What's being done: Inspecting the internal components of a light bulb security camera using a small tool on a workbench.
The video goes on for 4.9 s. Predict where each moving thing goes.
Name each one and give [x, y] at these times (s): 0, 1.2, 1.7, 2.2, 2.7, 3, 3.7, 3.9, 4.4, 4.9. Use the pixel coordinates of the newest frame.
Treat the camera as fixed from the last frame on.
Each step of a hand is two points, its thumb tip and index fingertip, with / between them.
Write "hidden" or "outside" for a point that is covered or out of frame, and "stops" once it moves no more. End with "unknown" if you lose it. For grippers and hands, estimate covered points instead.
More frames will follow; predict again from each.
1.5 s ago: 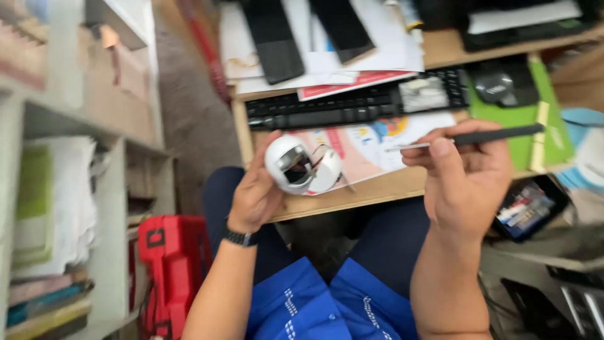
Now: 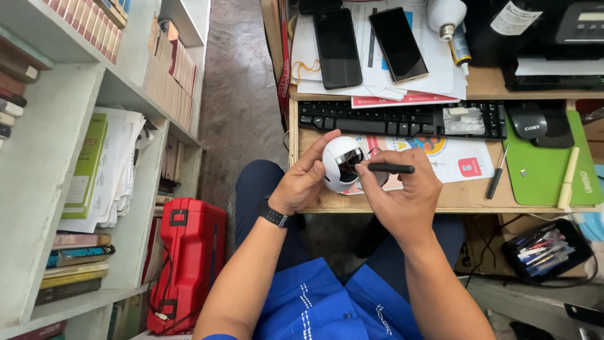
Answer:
black-handled precision screwdriver: [381, 167] [376, 165] [375, 165] [365, 152] [362, 151] [363, 143] [364, 140] stops
right hand: [361, 163]/[369, 160] [360, 163]/[367, 159] [361, 163]/[367, 160] [354, 162]/[369, 116] [353, 160]/[352, 120] [363, 146]/[359, 109] [362, 143]/[366, 105] [361, 138]/[360, 104] stops

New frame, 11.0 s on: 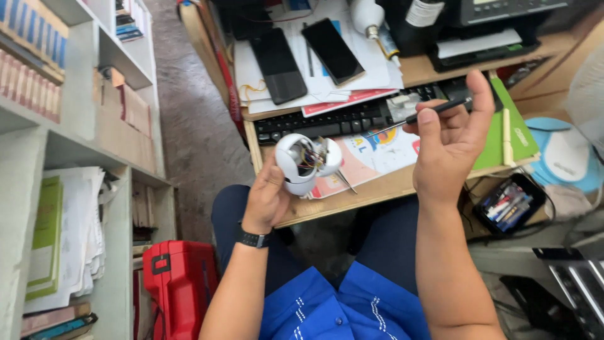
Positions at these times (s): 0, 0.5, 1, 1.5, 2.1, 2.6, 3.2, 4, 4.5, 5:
white light bulb security camera: [303, 162] [307, 161] [314, 168] [309, 173] [307, 172] [306, 172] [306, 172] [307, 172] [310, 170] [300, 167]
black-handled precision screwdriver: [427, 113] [378, 164] [434, 139] [333, 153] [328, 153] [328, 154] [327, 156] [320, 153] [384, 138] [368, 164]
left hand: [277, 165]/[284, 139] [277, 164]/[288, 135] [285, 175]/[298, 142] [291, 177]/[302, 143] [289, 175]/[301, 142] [286, 173]/[299, 141] [286, 173]/[299, 141] [287, 171]/[300, 141] [283, 174]/[296, 144] [270, 167]/[285, 140]
right hand: [428, 110]/[475, 77] [376, 165]/[387, 158] [435, 136]/[481, 105] [330, 157]/[339, 127] [324, 156]/[326, 129] [323, 156]/[325, 129] [320, 158]/[321, 130] [314, 159]/[308, 134] [381, 132]/[392, 112] [368, 164]/[364, 152]

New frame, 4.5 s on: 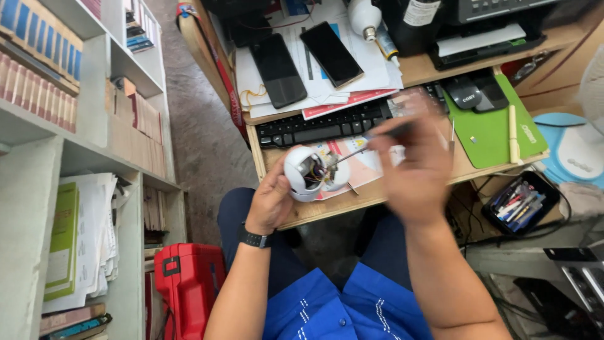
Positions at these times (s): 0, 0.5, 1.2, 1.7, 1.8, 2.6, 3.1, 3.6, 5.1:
black-handled precision screwdriver: [377, 140] [370, 165] hidden hidden hidden hidden hidden hidden hidden
left hand: [283, 177]/[296, 147] [271, 171]/[286, 144] [287, 174]/[292, 142] [292, 178]/[291, 142] [294, 178]/[291, 144] [296, 181]/[292, 145] [291, 179]/[290, 145] [293, 184]/[288, 146] [280, 181]/[276, 144]
right hand: [374, 134]/[385, 114] [370, 165]/[365, 153] [328, 191]/[347, 145] [328, 188]/[348, 145] [328, 190]/[349, 147] [337, 185]/[349, 147] [337, 190]/[350, 150] [346, 184]/[352, 146] [342, 172]/[355, 139]

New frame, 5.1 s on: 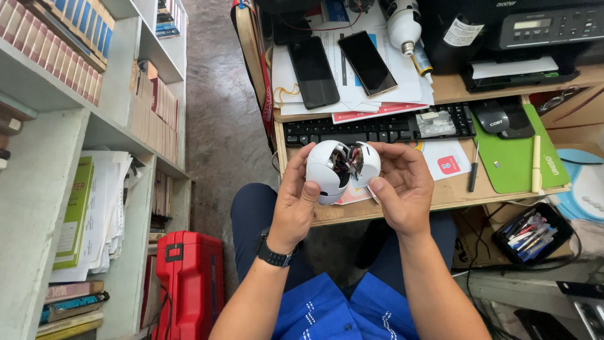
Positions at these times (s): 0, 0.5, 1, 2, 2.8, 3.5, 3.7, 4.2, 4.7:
white light bulb security camera: [339, 170] [332, 167] [329, 167] [327, 168] [328, 168] [327, 168] [326, 168] stops
right hand: [372, 179]/[389, 148] [355, 181]/[373, 153] [348, 180]/[356, 158] [354, 178]/[339, 153] [351, 177]/[344, 150] [353, 176]/[350, 148] [350, 178]/[347, 149] [347, 177]/[342, 149] [344, 175]/[339, 147]

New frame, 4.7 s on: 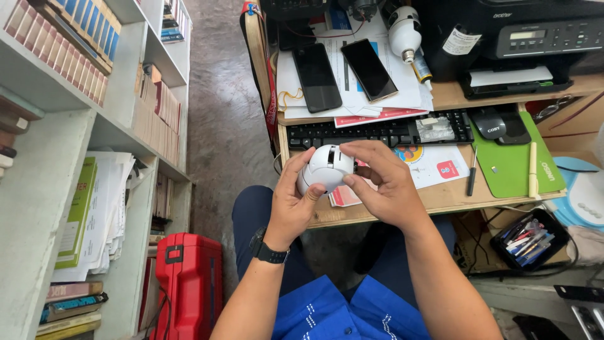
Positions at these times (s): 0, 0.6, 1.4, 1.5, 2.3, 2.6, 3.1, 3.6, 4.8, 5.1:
white light bulb security camera: [326, 169] [323, 169] [326, 165] [326, 165] [327, 169] [328, 175] [331, 180] stops
left hand: [323, 185]/[310, 149] [319, 184]/[307, 151] [314, 172]/[308, 144] [315, 172]/[309, 144] [320, 178]/[311, 148] [309, 165]/[324, 148] [313, 169]/[326, 154] [316, 175]/[325, 154] [337, 200]/[327, 156] [334, 203]/[327, 151]
right hand: [347, 176]/[343, 148] [338, 177]/[340, 151] [342, 174]/[343, 148] [342, 171]/[343, 146] [342, 176]/[344, 149] [335, 181]/[338, 141] [335, 193]/[337, 147] [334, 200]/[331, 154] [349, 185]/[337, 158] [345, 194]/[340, 162]

